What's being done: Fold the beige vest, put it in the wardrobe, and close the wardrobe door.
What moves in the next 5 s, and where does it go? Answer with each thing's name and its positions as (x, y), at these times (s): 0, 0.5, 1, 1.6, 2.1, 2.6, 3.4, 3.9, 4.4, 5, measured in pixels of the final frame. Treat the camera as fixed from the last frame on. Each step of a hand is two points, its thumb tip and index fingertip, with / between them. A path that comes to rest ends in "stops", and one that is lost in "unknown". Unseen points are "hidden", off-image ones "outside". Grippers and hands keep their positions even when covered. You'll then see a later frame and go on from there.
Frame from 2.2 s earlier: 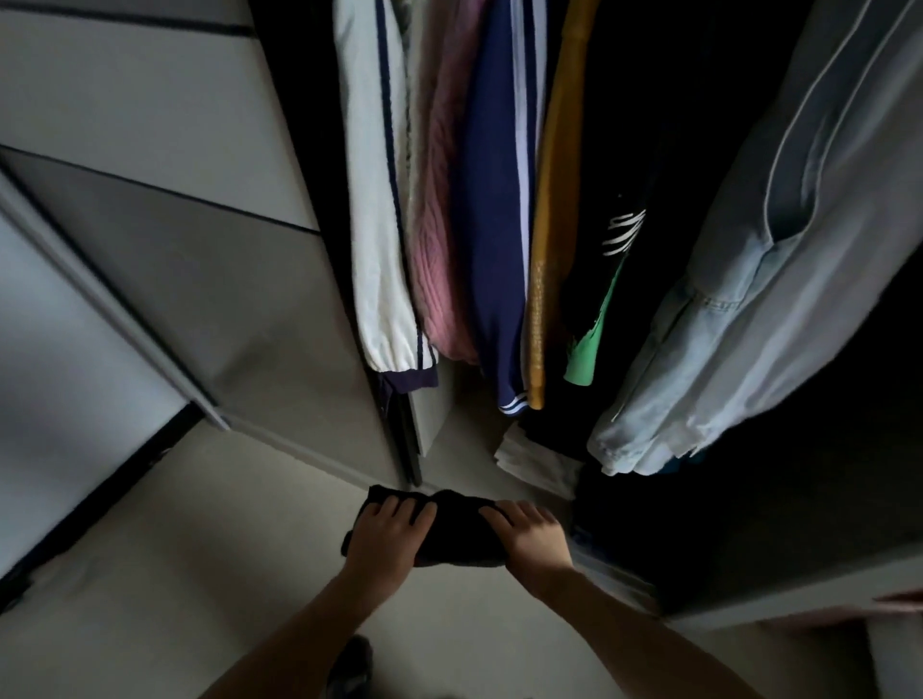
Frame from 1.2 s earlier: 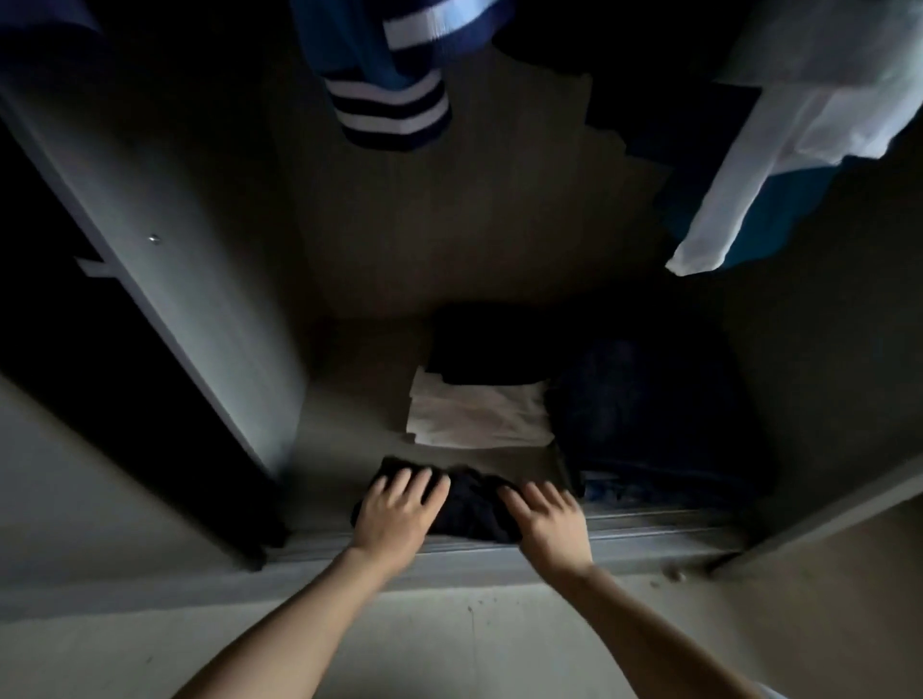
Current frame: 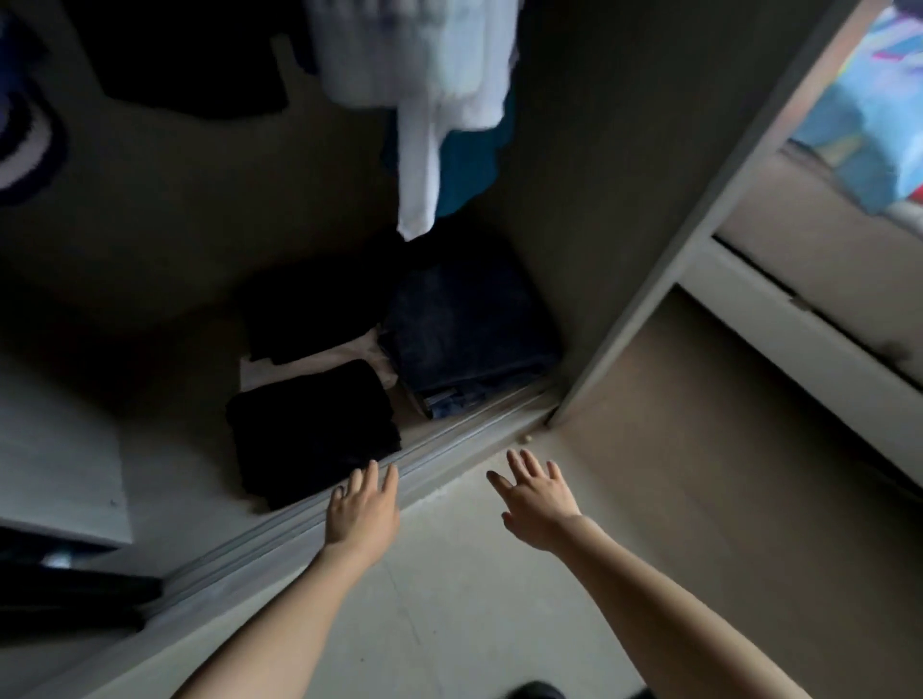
left hand: (399, 522)/(385, 470) (572, 485)/(580, 395) unknown
right hand: (501, 506)/(487, 459) (820, 428)/(788, 344) unknown

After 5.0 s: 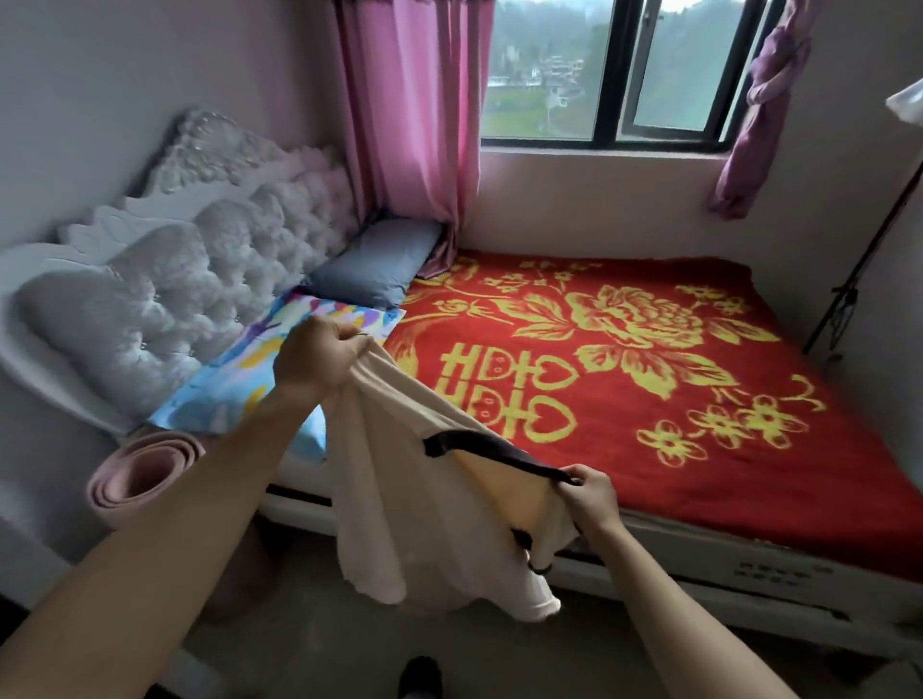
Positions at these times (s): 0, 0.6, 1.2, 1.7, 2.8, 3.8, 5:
beige vest with dark trim: (440, 504) (448, 400) (450, 348) (453, 327) (485, 332) (486, 314) (497, 301)
left hand: (366, 332)/(366, 339) (412, 292)/(412, 293) (454, 252)/(463, 235) (408, 230)/(412, 229) (505, 297)/(496, 297) (496, 286)/(495, 290) (470, 209)/(457, 196)
right hand: (552, 484)/(548, 481) (464, 278)/(460, 275) (463, 338)/(474, 320) (522, 296)/(521, 294) (504, 219)/(513, 221) (526, 188)/(521, 195) (555, 216)/(572, 207)

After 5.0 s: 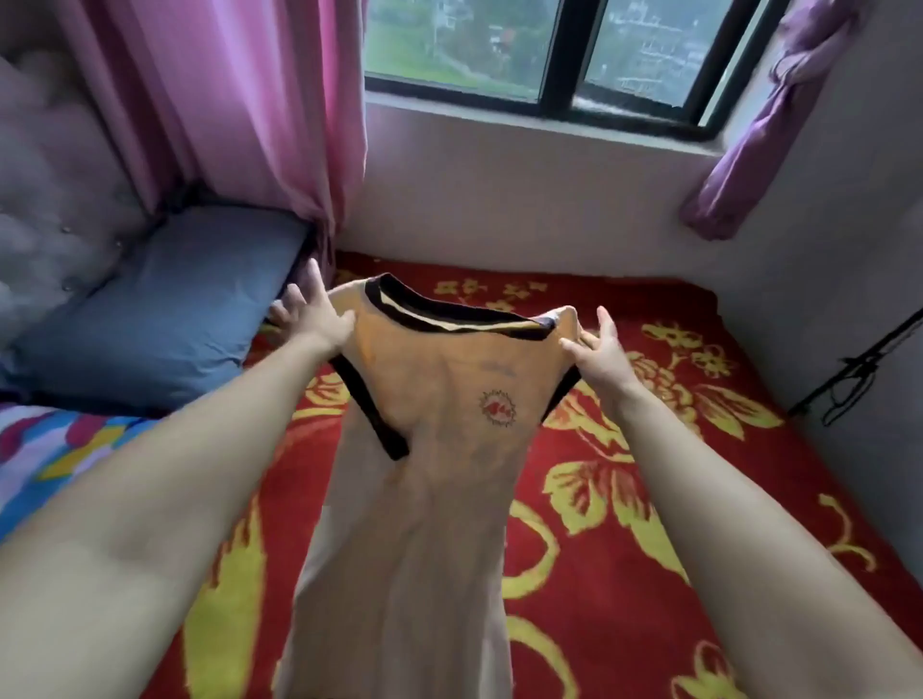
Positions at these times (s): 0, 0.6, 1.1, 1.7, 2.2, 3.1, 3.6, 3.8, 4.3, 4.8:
beige vest with dark trim: (425, 490) (422, 540) (421, 541) (425, 603) (426, 686) (410, 654) (418, 605) (421, 583) (418, 575) (422, 596)
left hand: (353, 309)/(320, 269) (313, 663)/(296, 617) (277, 659)/(262, 662) outside outside (268, 621)/(242, 637) (282, 553)/(266, 544) (338, 495)/(317, 472) (337, 486)/(332, 482) (306, 588)/(306, 598)
right hand: (560, 346)/(586, 316) (513, 679)/(528, 658) (518, 694)/(531, 696) outside outside (491, 608)/(502, 591) (503, 511)/(507, 496) (486, 480)/(489, 459) (486, 474)/(488, 450) (526, 558)/(524, 555)

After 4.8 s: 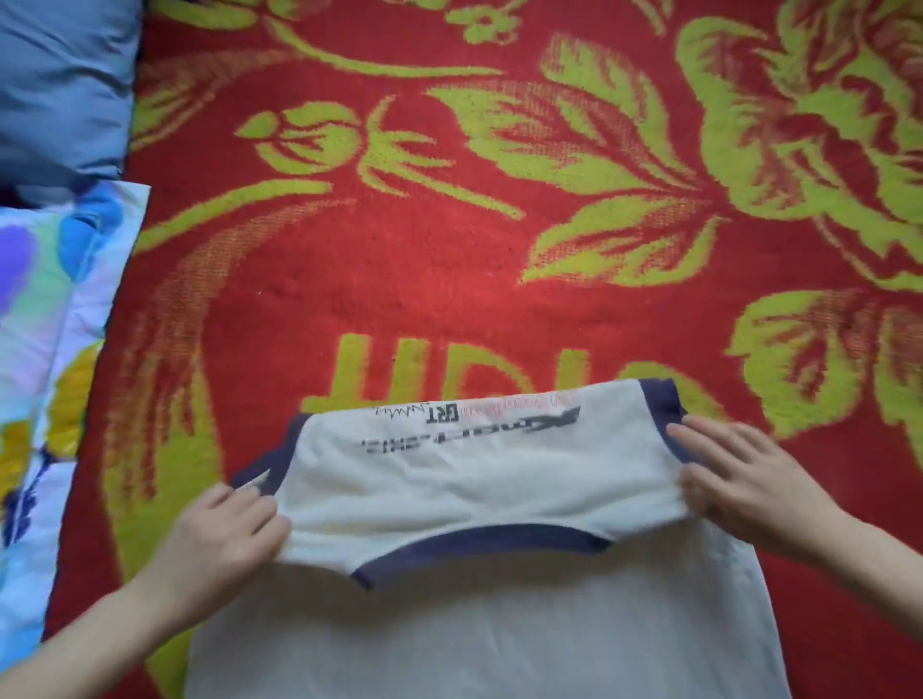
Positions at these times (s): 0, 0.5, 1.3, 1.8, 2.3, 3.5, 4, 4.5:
beige vest with dark trim: (483, 540) (478, 563) outside outside outside outside outside outside
left hand: (269, 514)/(268, 534) (325, 443)/(318, 399) (204, 595)/(208, 592) outside/(275, 687) (233, 581)/(227, 596) outside outside outside
right hand: (691, 472)/(688, 464) (640, 424)/(624, 375) (744, 547)/(743, 548) outside/(704, 672) (733, 558)/(720, 561) outside outside outside

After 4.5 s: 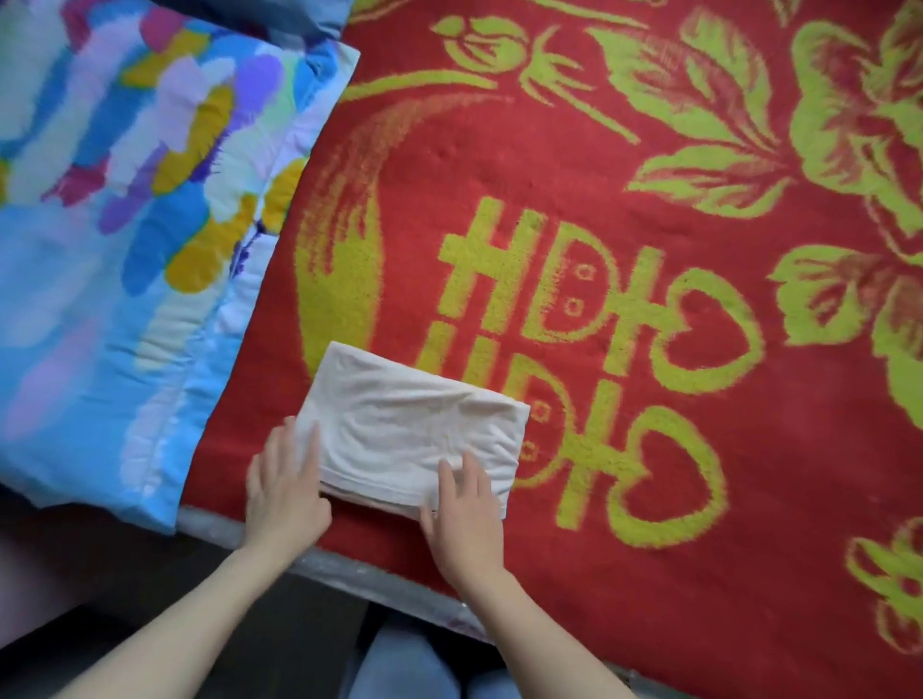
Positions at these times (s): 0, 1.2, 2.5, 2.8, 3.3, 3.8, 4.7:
beige vest with dark trim: (411, 431) (154, 662) hidden hidden outside outside outside
left hand: (313, 513)/(313, 423) (154, 571)/(190, 533) unknown
right hand: (412, 532)/(438, 476) (390, 508)/(391, 493) unknown

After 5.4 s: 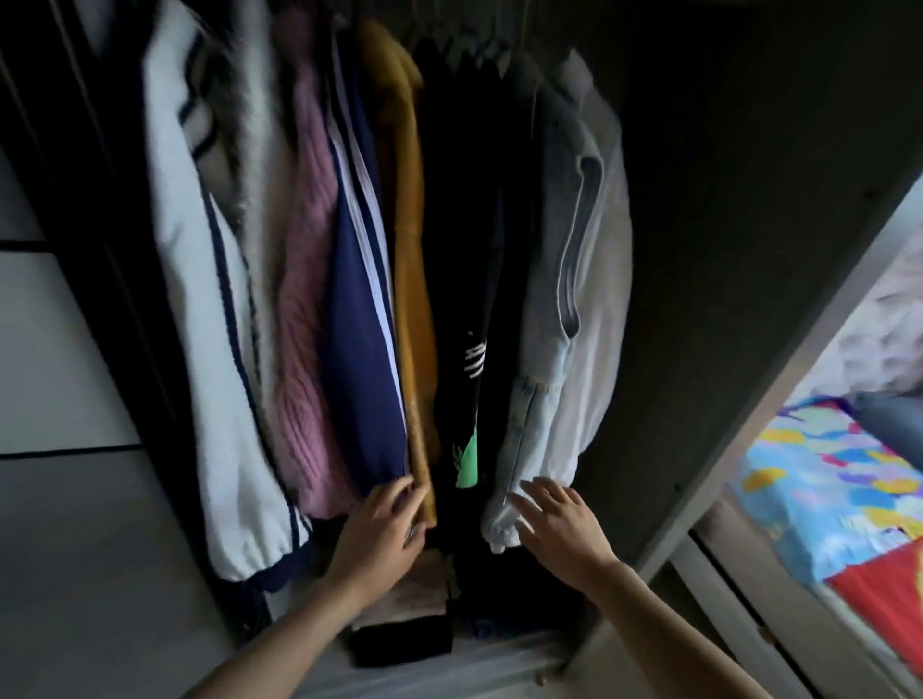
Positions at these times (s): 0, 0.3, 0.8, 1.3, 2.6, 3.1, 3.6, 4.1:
gray sliding wardrobe door: (79, 476) (79, 476) (79, 476) outside outside (90, 75) (333, 68) (464, 67)
left hand: (423, 522)/(427, 486) (252, 478)/(251, 444) outside outside outside (270, 308)/(257, 226) (359, 285)/(353, 220) (520, 292)/(524, 231)
right hand: (517, 525)/(509, 510) (455, 477)/(439, 461) (259, 399)/(214, 370) outside (134, 174)/(129, 56) (441, 198)/(460, 110) (558, 253)/(584, 193) (650, 244)/(673, 235)

